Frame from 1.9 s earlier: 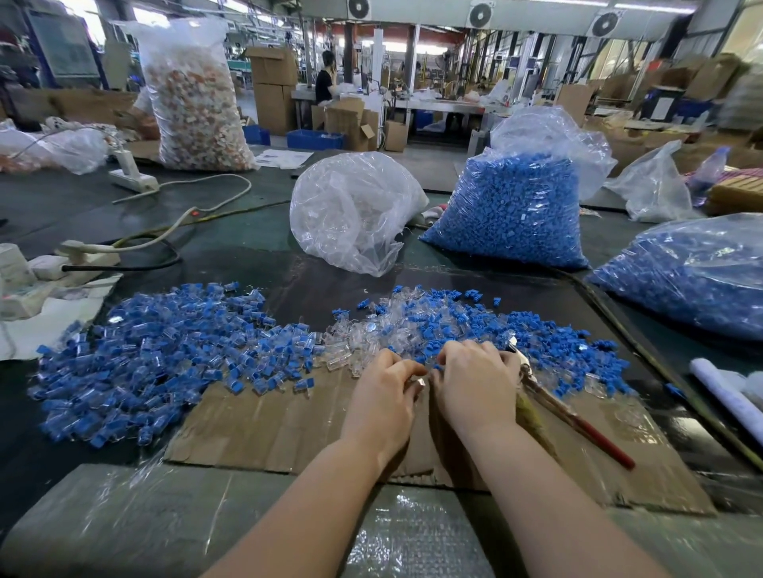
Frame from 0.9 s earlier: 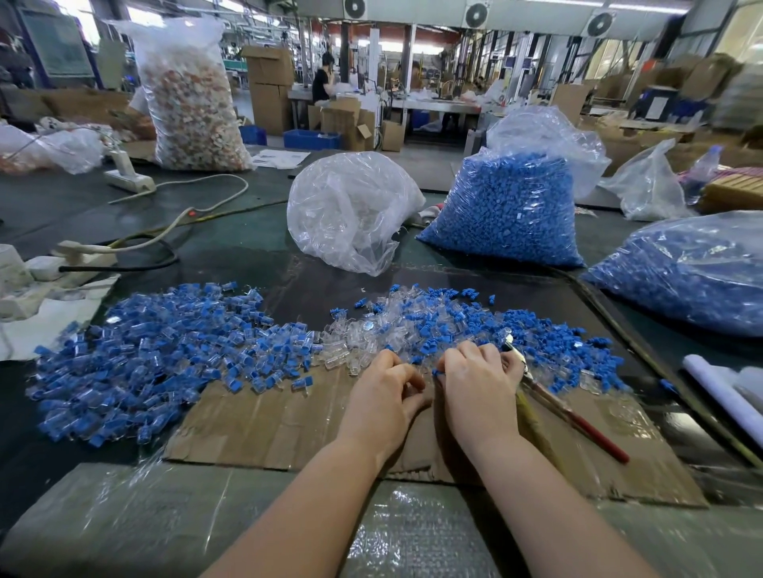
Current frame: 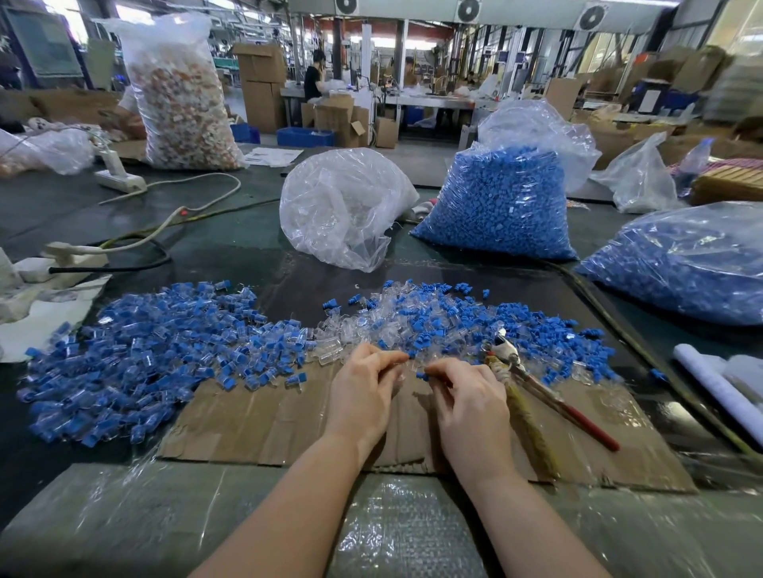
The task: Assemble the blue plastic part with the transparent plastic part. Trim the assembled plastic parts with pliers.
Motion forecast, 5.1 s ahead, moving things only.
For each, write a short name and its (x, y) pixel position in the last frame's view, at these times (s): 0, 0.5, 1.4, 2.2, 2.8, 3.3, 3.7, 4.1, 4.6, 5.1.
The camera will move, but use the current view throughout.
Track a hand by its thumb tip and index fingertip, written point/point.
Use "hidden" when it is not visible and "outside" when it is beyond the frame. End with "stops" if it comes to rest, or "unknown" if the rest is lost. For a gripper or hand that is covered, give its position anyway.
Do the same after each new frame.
pliers with red and yellow handles: (528, 384) (528, 384) (528, 384) (528, 384) (515, 385) (455, 385) (445, 396) (441, 396) (442, 395) (512, 394)
small blue plastic part: (421, 374) (416, 378) (420, 382) (421, 384) (416, 372) (408, 356) (404, 357) (403, 358) (402, 358) hidden
small transparent plastic part: (402, 364) (404, 364) (413, 375) (416, 379) (410, 366) (401, 353) (399, 354) (398, 354) (397, 355) hidden
left hand: (400, 359)/(408, 347) (400, 361)/(414, 355) (411, 372)/(423, 370) (415, 377)/(422, 373) (408, 367)/(412, 364) (399, 354)/(403, 349) (395, 352)/(399, 348) (396, 352)/(398, 348) (395, 352)/(396, 347) (297, 328)/(300, 323)
right hand: (432, 378)/(424, 372) (426, 381)/(420, 375) (415, 388)/(414, 373) (411, 388)/(419, 384) (498, 393)/(541, 379) (444, 388)/(452, 410) (441, 409)/(451, 420) (435, 403)/(445, 416) (426, 407)/(426, 410) (498, 393)/(517, 371)

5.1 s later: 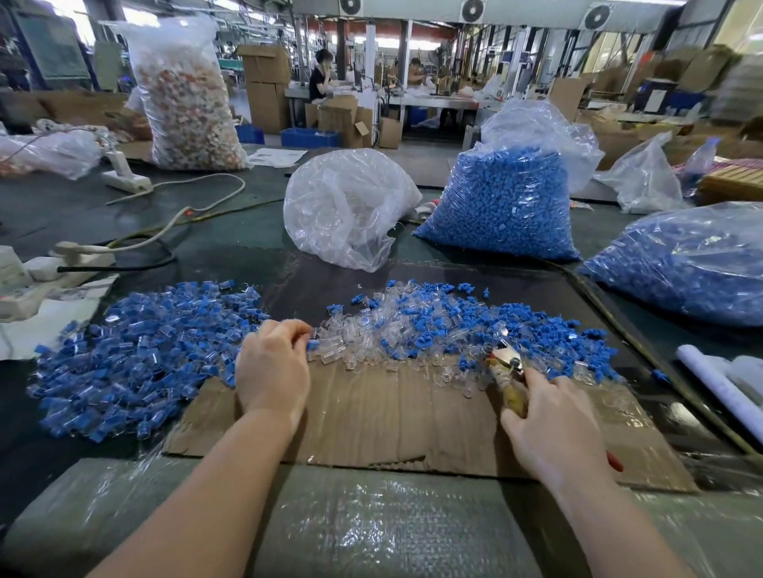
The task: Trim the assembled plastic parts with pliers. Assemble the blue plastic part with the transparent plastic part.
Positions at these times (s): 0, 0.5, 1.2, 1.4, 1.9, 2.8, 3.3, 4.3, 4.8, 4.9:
pliers with red and yellow handles: (514, 393) (512, 386) (527, 394) (532, 396) (544, 403) stops
small blue plastic part: hidden hidden hidden hidden (452, 367) (438, 374) (434, 373) stops
small transparent plastic part: hidden hidden hidden (436, 386) (438, 382) (426, 376) (420, 370) (425, 373) stops
left hand: (300, 327)/(303, 322) (384, 351)/(386, 340) (446, 380)/(440, 366) (449, 380)/(443, 370) (446, 383)/(446, 360) (434, 378)/(428, 377) (421, 371)/(421, 372) (420, 371)/(434, 367) stops
right hand: (499, 392)/(518, 370) (490, 381)/(517, 354) (459, 352)/(452, 350) (452, 355)/(453, 353) (449, 356)/(445, 349) (450, 380)/(441, 370) (441, 379)/(443, 382) (427, 389)/(427, 370) (428, 388)/(431, 365) (438, 380)/(447, 351)

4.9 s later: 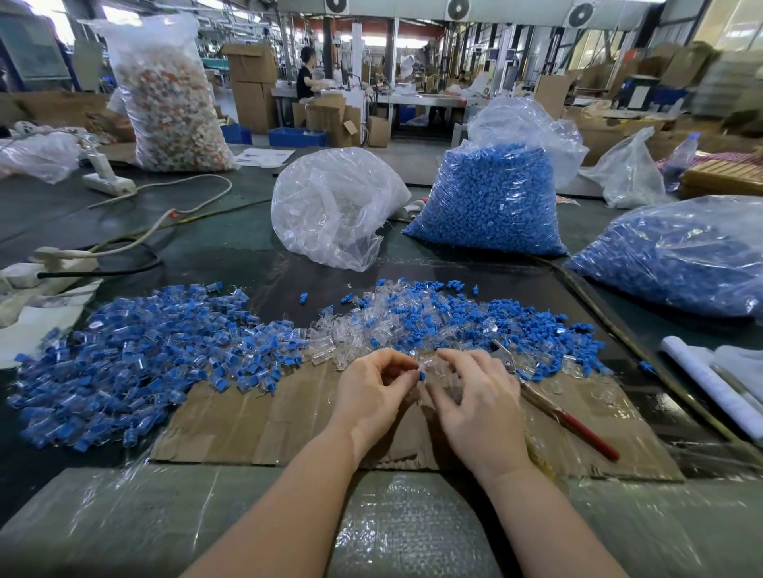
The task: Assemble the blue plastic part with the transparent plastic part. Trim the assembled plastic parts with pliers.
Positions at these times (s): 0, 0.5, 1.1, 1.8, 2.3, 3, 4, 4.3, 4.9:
pliers with red and yellow handles: (533, 397) (506, 390) (439, 375) (436, 380) (435, 381) (472, 380) (484, 387) stops
small blue plastic part: (422, 375) (416, 365) (403, 349) (398, 350) (396, 352) hidden hidden hidden hidden
small transparent plastic part: (417, 368) (412, 359) (397, 347) (393, 346) (391, 347) hidden hidden hidden hidden
left hand: (416, 371)/(420, 367) (411, 363)/(416, 358) (398, 352)/(401, 347) (392, 352)/(396, 347) (391, 351)/(395, 347) (333, 322)/(341, 318) (354, 342)/(357, 333) (394, 361)/(391, 358) (391, 356)/(395, 350)
right hand: (428, 378)/(437, 348) (499, 391)/(530, 385) (433, 367)/(453, 400) (431, 384)/(443, 396) (421, 389)/(430, 399) (462, 386)/(470, 383) (496, 357)/(504, 346) (523, 359)/(510, 346) (512, 349)/(508, 351)

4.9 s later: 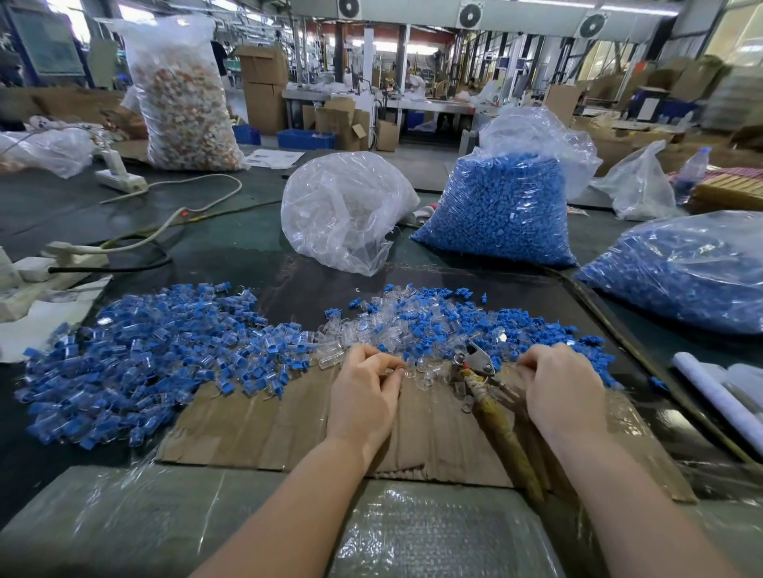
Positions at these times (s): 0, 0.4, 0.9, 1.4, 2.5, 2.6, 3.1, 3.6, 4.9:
pliers with red and yellow handles: (492, 396) (492, 396) (492, 396) (492, 396) (492, 396) (492, 396) (488, 393) (443, 391) (437, 397)
small blue plastic part: hidden (431, 363) (413, 375) (411, 377) (411, 373) (409, 371) (404, 360) (398, 355) (396, 359)
small transparent plastic part: (402, 368) (402, 366) (402, 369) (404, 373) (406, 368) (405, 366) (399, 356) (392, 352) (391, 355)
right hand: (523, 360)/(519, 362) (429, 360)/(428, 361) (415, 376)/(420, 389) (408, 378)/(413, 378) (429, 374)/(439, 347) (452, 371)/(480, 345) (479, 394)/(507, 388) (440, 411)/(455, 421) (421, 416)/(416, 409)

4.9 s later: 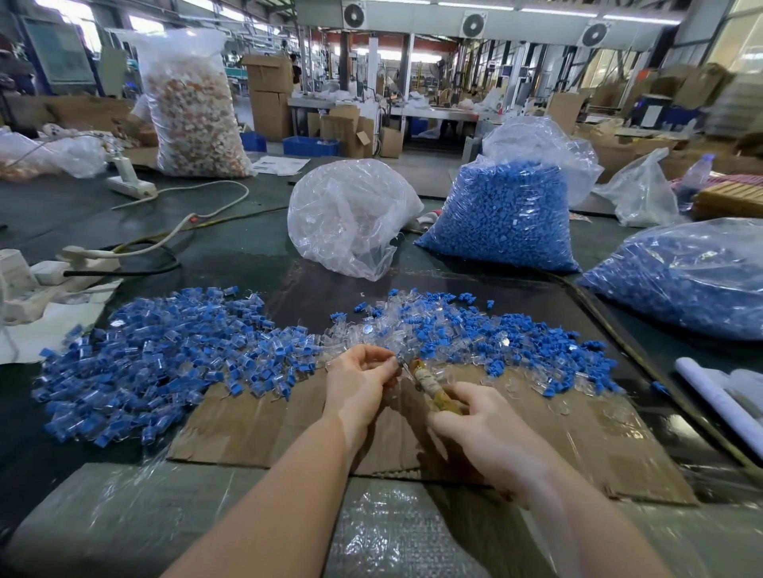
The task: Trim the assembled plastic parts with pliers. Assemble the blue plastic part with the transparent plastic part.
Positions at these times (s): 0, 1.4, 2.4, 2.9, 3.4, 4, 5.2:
pliers with red and yellow handles: (441, 399) (517, 391) (535, 393) stops
left hand: (394, 362)/(394, 358) (358, 352)/(369, 321) (418, 371)/(413, 341) (404, 374)/(408, 353) (409, 375)/(413, 363) (424, 390)/(423, 367) (417, 380)/(427, 374)
right hand: (426, 418)/(421, 411) (498, 387)/(528, 361) (452, 347)/(439, 333) (443, 349)/(435, 344) (450, 387)/(439, 371) (442, 390)/(434, 376) (429, 386)/(431, 387)

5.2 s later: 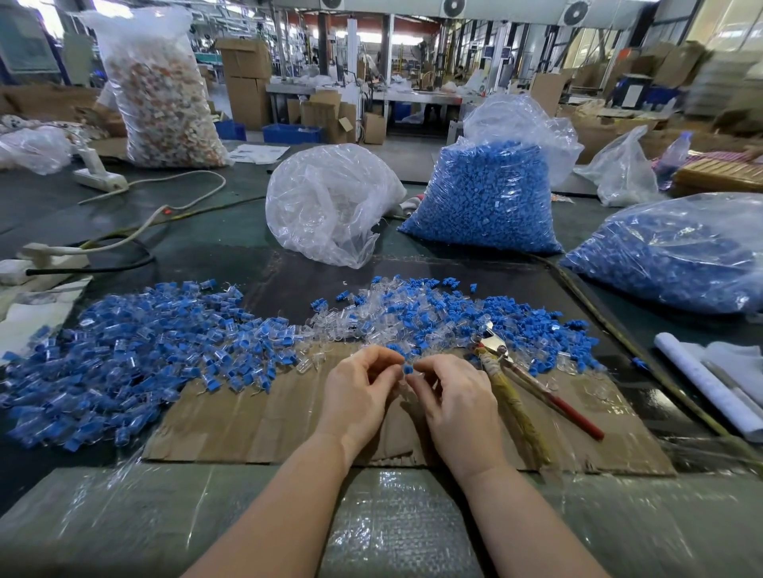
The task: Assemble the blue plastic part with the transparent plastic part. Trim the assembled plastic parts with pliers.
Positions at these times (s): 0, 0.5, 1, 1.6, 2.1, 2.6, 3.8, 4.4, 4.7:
pliers with red and yellow handles: (516, 375) (516, 375) (516, 375) (500, 374) (429, 373) (424, 378) (494, 368) (491, 363) (511, 368)
small blue plastic part: (409, 369) (408, 372) (408, 371) (398, 350) (390, 346) (388, 349) hidden hidden hidden
small transparent plastic part: (402, 366) (404, 368) (403, 366) (393, 349) (384, 344) (383, 345) hidden hidden hidden
left hand: (399, 367)/(409, 361) (398, 369)/(408, 365) (402, 371)/(406, 365) (392, 357)/(393, 350) (384, 351)/(386, 346) (382, 353)/(383, 347) (276, 319)/(280, 312) (399, 359)/(400, 345) (401, 366)/(399, 349)
right hand: (411, 373)/(413, 374) (399, 377)/(403, 366) (407, 376)/(414, 356) (492, 381)/(520, 379) (426, 386)/(434, 395) (420, 389)/(430, 401) (478, 365)/(505, 337) (475, 358)/(502, 337) (440, 381)/(442, 381)

